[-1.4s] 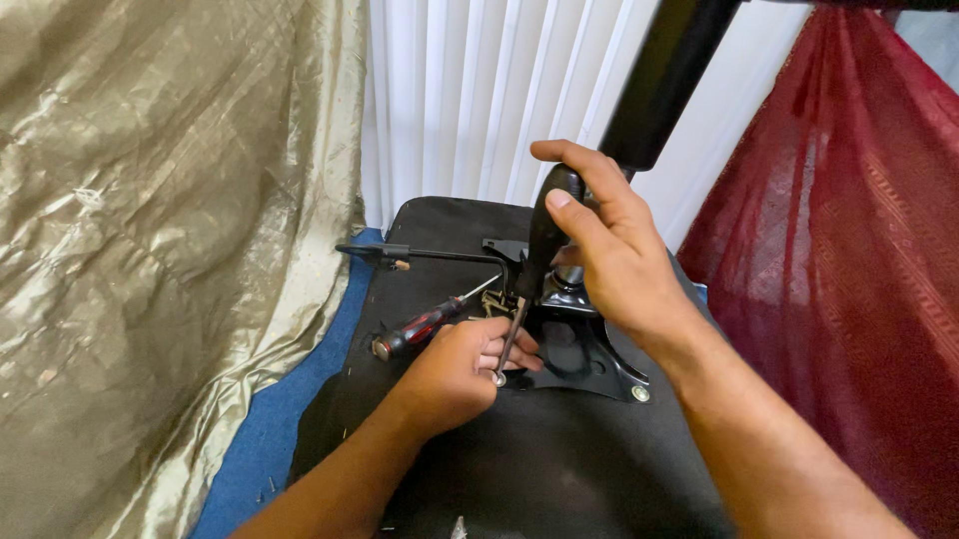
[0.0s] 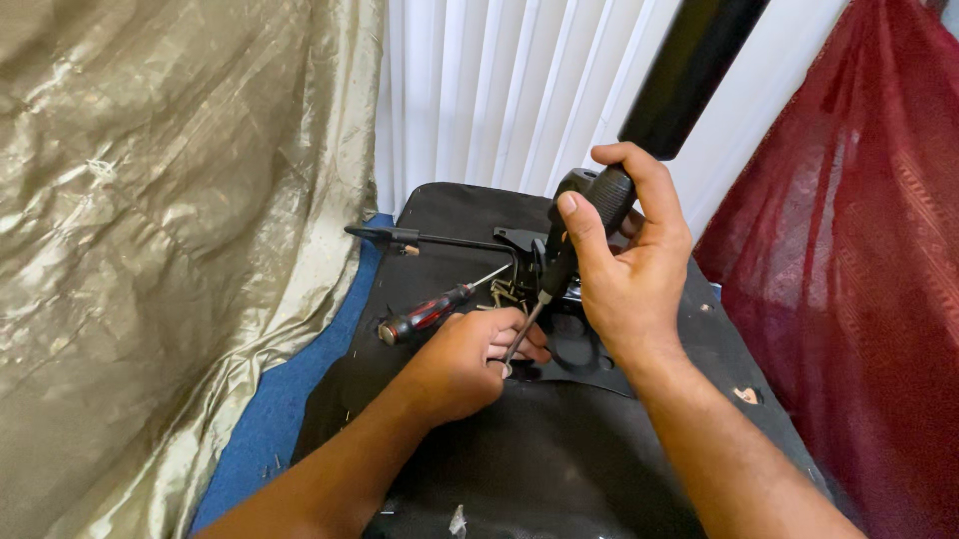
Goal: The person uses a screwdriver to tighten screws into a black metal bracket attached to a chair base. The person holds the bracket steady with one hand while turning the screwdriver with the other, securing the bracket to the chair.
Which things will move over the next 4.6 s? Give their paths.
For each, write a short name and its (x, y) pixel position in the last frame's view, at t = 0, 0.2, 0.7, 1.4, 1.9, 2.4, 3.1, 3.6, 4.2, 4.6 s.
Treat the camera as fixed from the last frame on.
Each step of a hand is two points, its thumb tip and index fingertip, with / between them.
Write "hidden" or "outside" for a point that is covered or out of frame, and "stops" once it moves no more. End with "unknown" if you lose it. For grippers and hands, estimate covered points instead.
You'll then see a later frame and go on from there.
black-handled screwdriver: (565, 264) (562, 257) (543, 253) (550, 256) (550, 259) (564, 263) (562, 260) (569, 261) (576, 266) (580, 263)
right hand: (564, 196)/(595, 155) (575, 195)/(590, 147) (535, 213)/(558, 147) (563, 204)/(576, 144) (591, 178)/(569, 160) (584, 187)/(583, 162) (593, 191)/(587, 153) (611, 192)/(598, 149) (596, 192)/(609, 170) (615, 219)/(617, 159)

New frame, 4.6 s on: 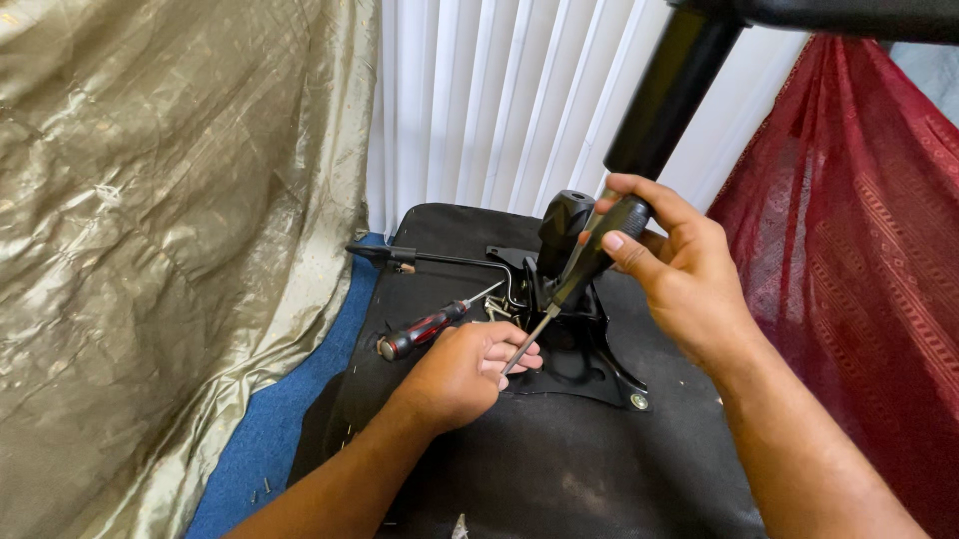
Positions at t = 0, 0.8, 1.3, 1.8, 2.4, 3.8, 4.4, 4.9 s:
black-handled screwdriver: (577, 279) (549, 274) (545, 275) (552, 277) (563, 288) (558, 279) (560, 276) (552, 277)
right hand: (609, 237)/(610, 180) (572, 231)/(560, 165) (552, 226)/(549, 173) (544, 238)/(567, 182) (572, 247)/(586, 189) (567, 216)/(579, 177) (586, 198)/(584, 170) (583, 212)/(573, 170)

